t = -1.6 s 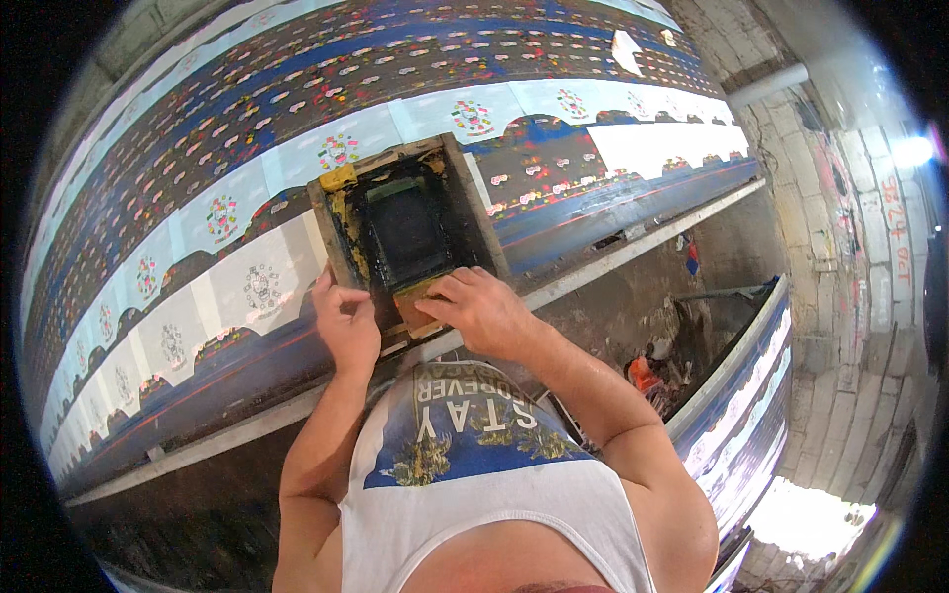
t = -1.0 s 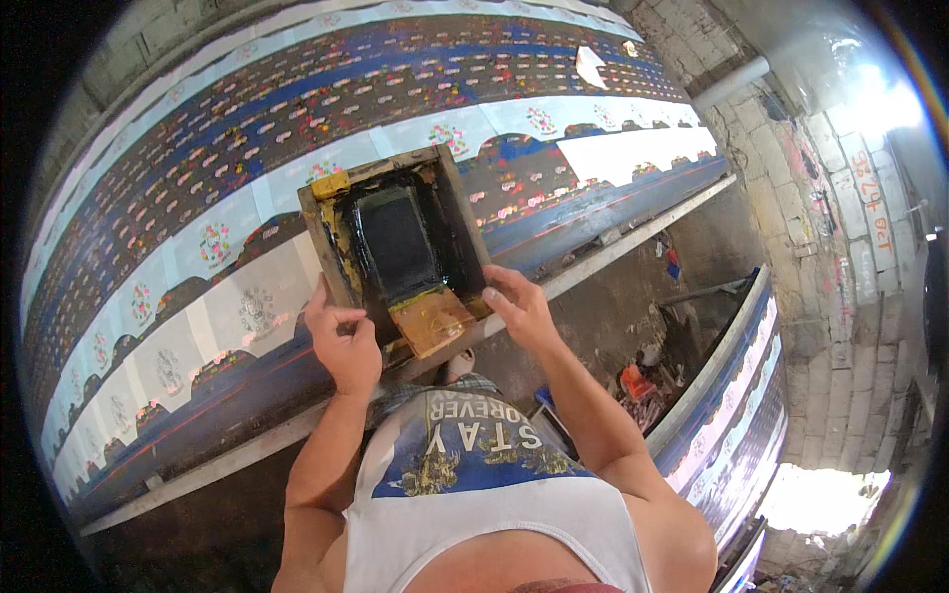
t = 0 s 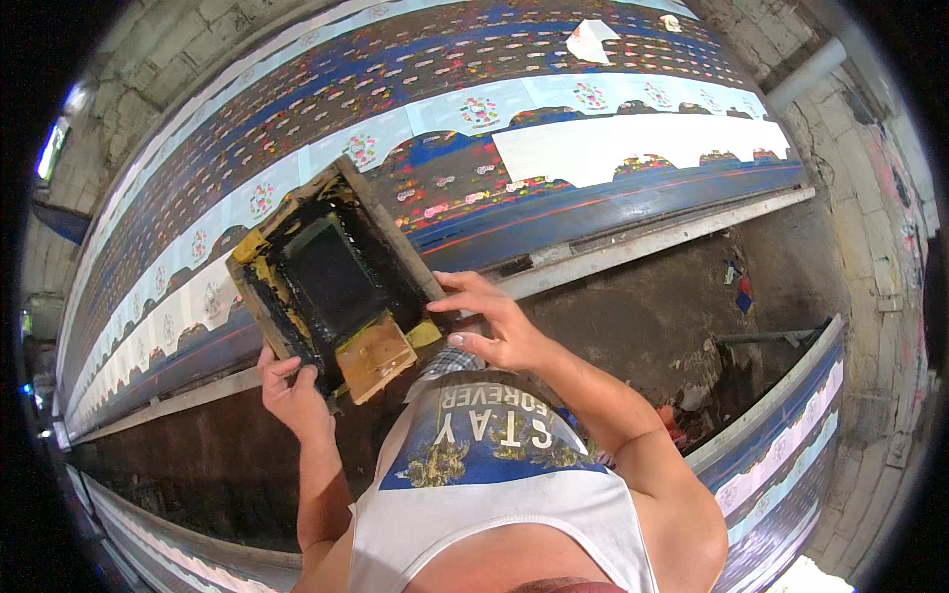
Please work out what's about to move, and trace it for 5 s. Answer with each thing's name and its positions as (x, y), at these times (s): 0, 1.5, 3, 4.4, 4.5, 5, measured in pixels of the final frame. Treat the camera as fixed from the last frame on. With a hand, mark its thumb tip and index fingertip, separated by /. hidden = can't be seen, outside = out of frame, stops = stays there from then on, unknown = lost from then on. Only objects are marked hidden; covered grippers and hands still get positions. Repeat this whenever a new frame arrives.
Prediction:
wooden screen printing frame: (335, 279) (580, 164) (584, 170) (585, 165) (605, 159) (674, 149)
wooden squeegee: (375, 357) (612, 225) (567, 124) (612, 227) (633, 220) (696, 199)
left hand: (309, 367)/(296, 363) (547, 218)/(549, 210) (538, 192)/(523, 174) (537, 224)/(539, 201) (560, 213)/(564, 198) (642, 190)/(645, 181)
right hand: (454, 345)/(434, 308) (669, 223)/(658, 204) (593, 124)/(567, 116) (664, 225)/(662, 201) (676, 227)/(672, 204) (729, 207)/(725, 191)

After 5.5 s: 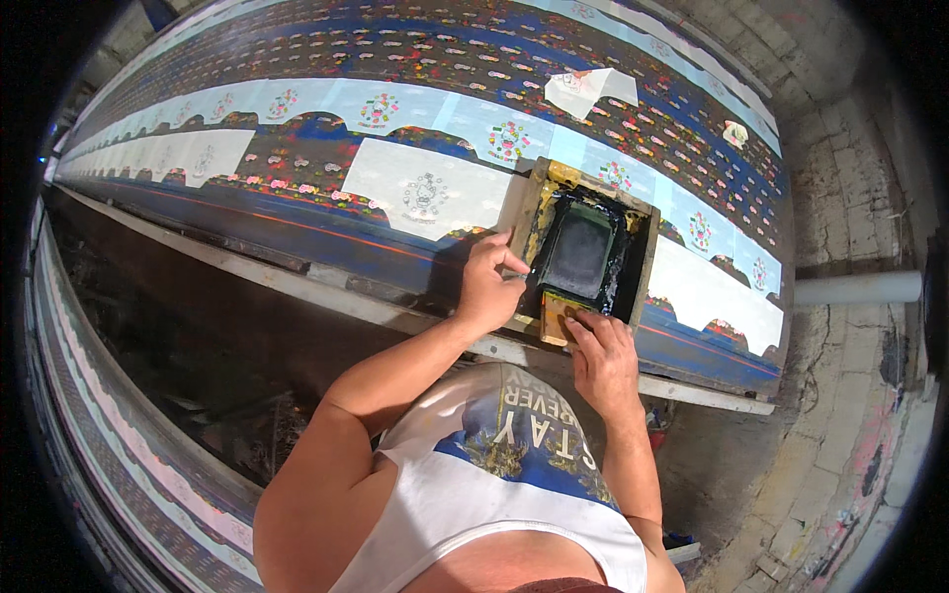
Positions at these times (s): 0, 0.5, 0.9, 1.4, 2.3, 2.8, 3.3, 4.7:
wooden screen printing frame: (580, 252) (581, 258) (580, 261) (582, 255) (659, 285) (680, 296) (686, 295) (678, 301)
wooden squeegee: (565, 320) (583, 281) (599, 205) (567, 296) (647, 350) (682, 359) (697, 321) (690, 296)
left hand: (514, 279)/(518, 273) (514, 280)/(516, 277) (515, 283)/(516, 282) (514, 285)/(522, 273) (604, 304)/(615, 299) (637, 318)/(645, 313) (642, 316)/(654, 282) (637, 324)/(642, 328)
right hand: (581, 349)/(574, 321) (614, 292)/(598, 278) (623, 223)/(607, 203) (592, 315)/(576, 287) (681, 368)/(691, 349) (691, 384)/(700, 365) (718, 330)/(708, 319) (711, 312)/(700, 293)

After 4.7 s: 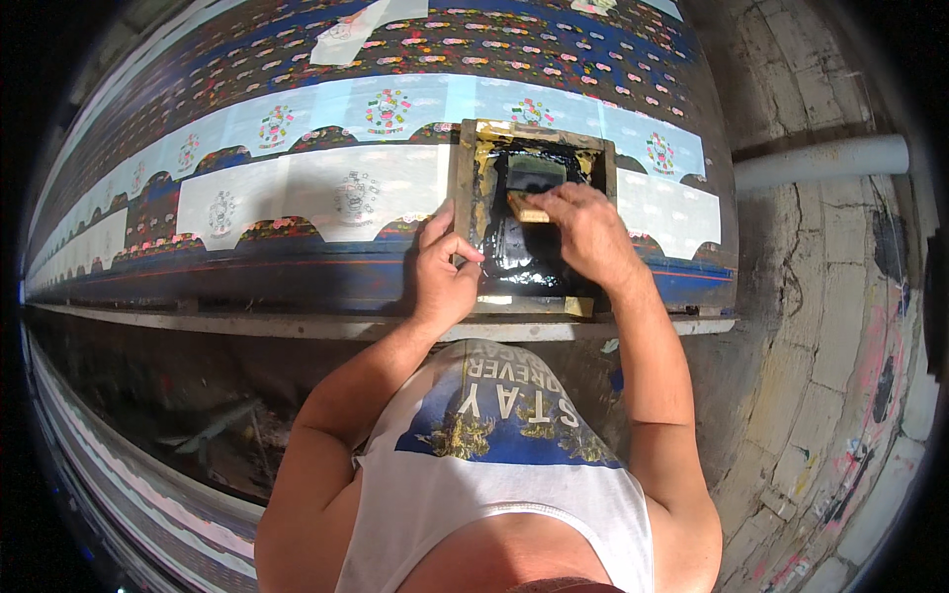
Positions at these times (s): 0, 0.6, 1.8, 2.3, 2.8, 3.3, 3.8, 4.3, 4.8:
wooden screen printing frame: (534, 215) (538, 218) (665, 231) (689, 238) (766, 298) (684, 243) (672, 239) (675, 234) (720, 237)
wooden squeegee: (532, 206) (534, 297) (676, 296) (691, 270) (680, 187) (667, 213) (671, 205) (671, 288) (700, 291)
left hand: (474, 257)/(473, 262) (474, 258)/(477, 251) (623, 266)/(633, 263) (660, 269)/(675, 247) (767, 400)/(788, 401) (629, 247)/(632, 230) (615, 250)/(623, 235) (620, 251)/(619, 219) (660, 267)/(662, 227)
right hand: (566, 220)/(539, 199) (553, 325)/(543, 296) (694, 316)/(703, 296) (716, 276)/(704, 264) (705, 201)/(694, 180) (694, 207)/(679, 203) (694, 218)/(681, 203) (686, 304)/(678, 287) (739, 283)/(745, 260)

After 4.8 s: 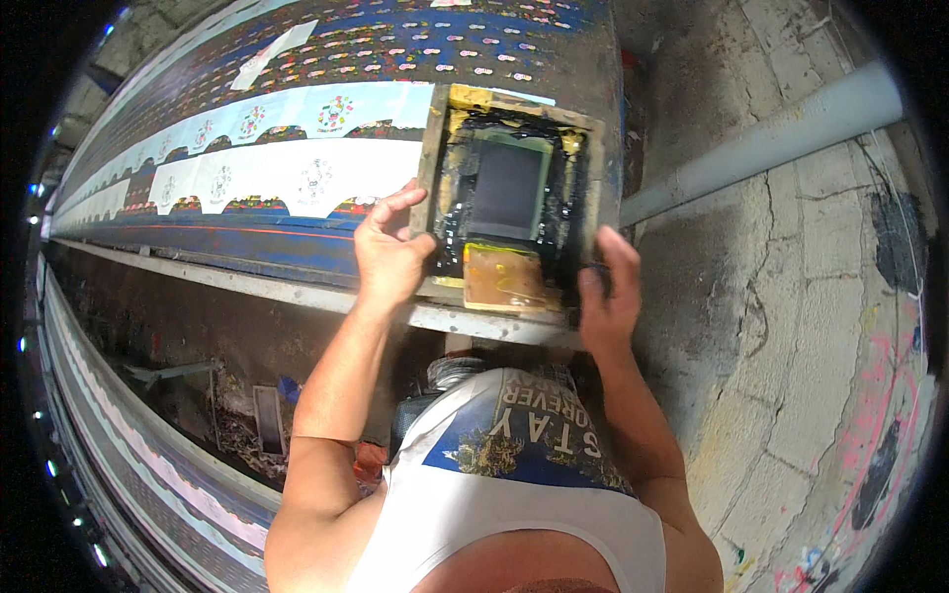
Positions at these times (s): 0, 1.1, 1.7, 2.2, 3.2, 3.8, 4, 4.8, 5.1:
wooden screen printing frame: (509, 196) (423, 289) (415, 284) (468, 237) (489, 100) outside outside outside outside
wooden squeegee: (507, 279) (508, 326) (511, 294) (557, 233) (567, 209) (612, 49) (620, 13) outside outside
crumpled ink-stained rag: outside outside outside (446, 7) (565, 66) hidden hidden hidden hidden
left hand: (430, 240)/(424, 191) (443, 375)/(403, 383) (484, 361)/(452, 385) (548, 294)/(514, 336) (479, 196)/(404, 206) outside/(485, 8) outside outside outside
right hand: (581, 272)/(592, 239) (588, 212)/(565, 186) (532, 51)/(521, 27) (449, 14)/(444, 2) (550, 71)/(525, 69) (571, 48)/(549, 46) (577, 31)/(557, 30) (591, 14)/(574, 12) (597, 8)/(581, 7)

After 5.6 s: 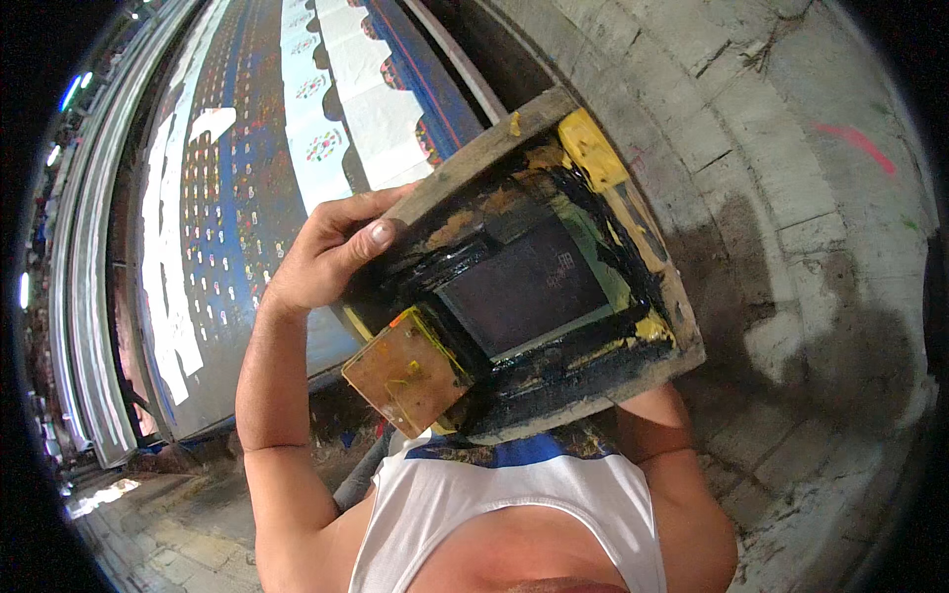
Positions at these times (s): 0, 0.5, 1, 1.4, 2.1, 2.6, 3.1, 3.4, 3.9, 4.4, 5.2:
wooden screen printing frame: (528, 286) (562, 230) (563, 168) (569, 157) (487, 189) (579, 349) (536, 392) (438, 271) (437, 234) (439, 236) (448, 238)
wooden squeegee: (408, 372) (452, 331) (512, 277) (591, 276) (566, 292) (669, 311) (610, 338) (509, 230) (502, 197) (500, 196) (501, 210)
left hand: (390, 230)/(416, 195) (434, 184)/(452, 147) (455, 160)/(450, 131) (478, 206)/(449, 186) (440, 305)/(397, 291) (650, 403)/(620, 434) (612, 436)/(589, 461) (509, 312)/(475, 344) (499, 271)/(494, 264) (498, 266)/(498, 262) (499, 276)/(481, 277)
right hand: (592, 308)/(591, 286) (630, 304)/(627, 280) (648, 253)/(637, 231) (584, 182)/(565, 174) (503, 252)/(492, 266) (302, 216)/(273, 222) (577, 254)/(510, 306) (465, 176)/(430, 179) (461, 156)/(439, 160) (471, 157)/(441, 153) (494, 175)/(490, 201)

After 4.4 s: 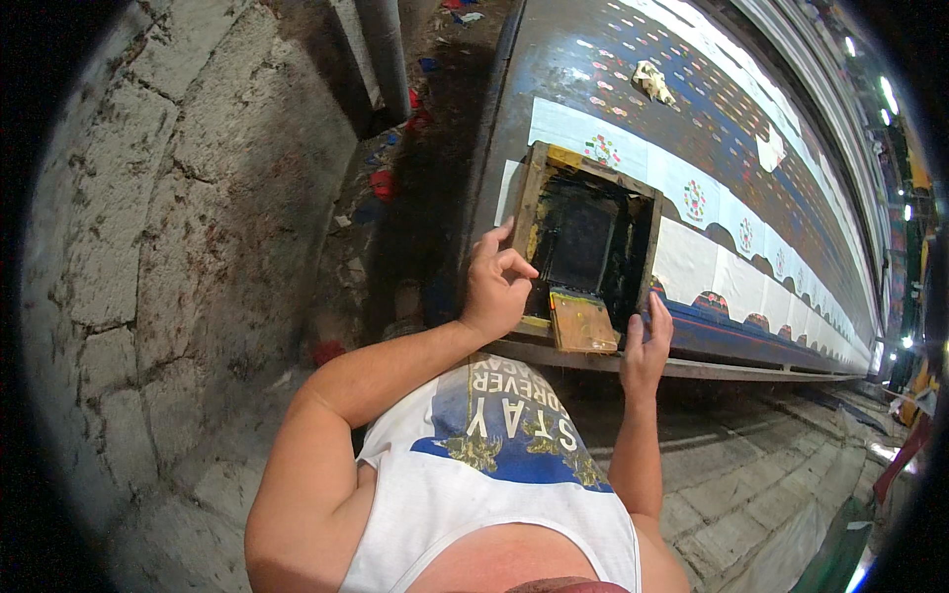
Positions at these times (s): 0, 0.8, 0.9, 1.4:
wooden squeegee: (583, 322) (579, 312) (590, 294) (596, 219)
left hand: (522, 279)/(527, 281) (510, 275)/(522, 258) (504, 270)/(518, 242) (505, 271)/(504, 267)
right hand: (628, 318)/(646, 295) (612, 326)/(596, 306) (618, 300)/(604, 286) (620, 230)/(605, 211)

